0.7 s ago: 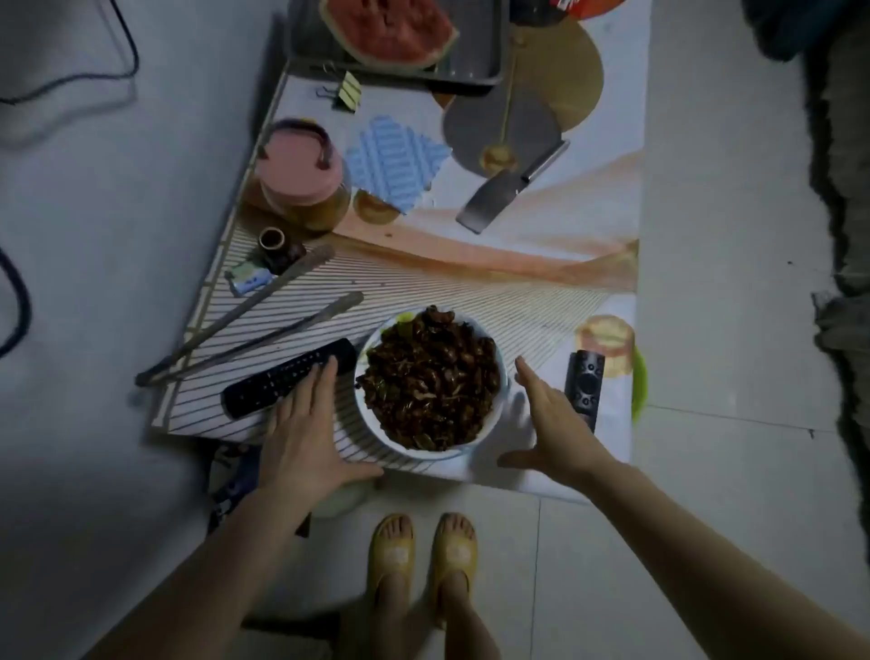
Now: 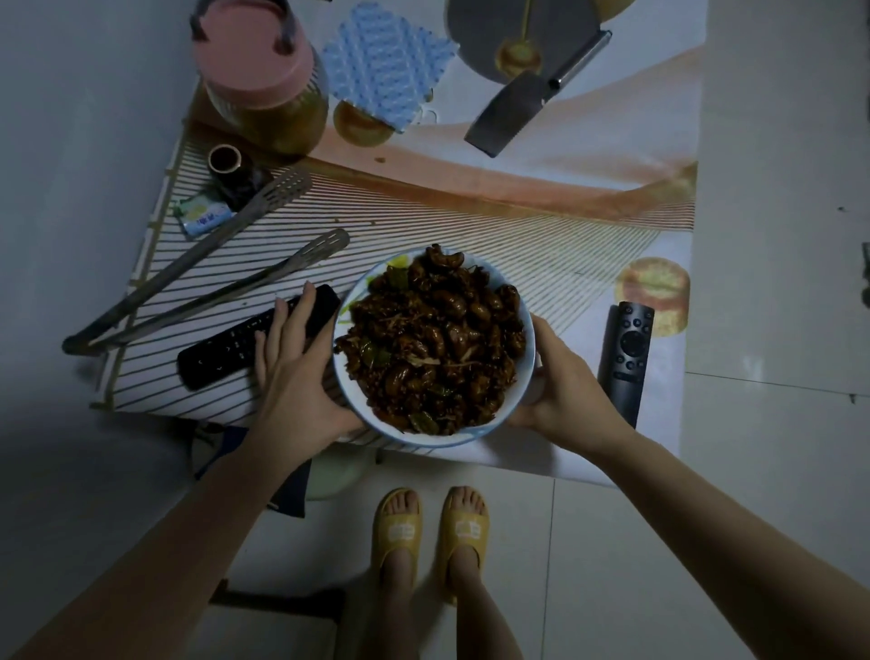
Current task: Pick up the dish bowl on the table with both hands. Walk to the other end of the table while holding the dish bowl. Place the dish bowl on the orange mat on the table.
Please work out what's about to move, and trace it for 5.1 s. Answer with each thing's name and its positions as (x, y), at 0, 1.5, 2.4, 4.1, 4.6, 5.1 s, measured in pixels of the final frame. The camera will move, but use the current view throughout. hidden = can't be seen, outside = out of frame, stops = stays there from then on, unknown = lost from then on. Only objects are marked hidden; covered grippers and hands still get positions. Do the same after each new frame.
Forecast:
white and blue bowl of dark stir-fried food: (434, 347) hidden hidden outside outside outside

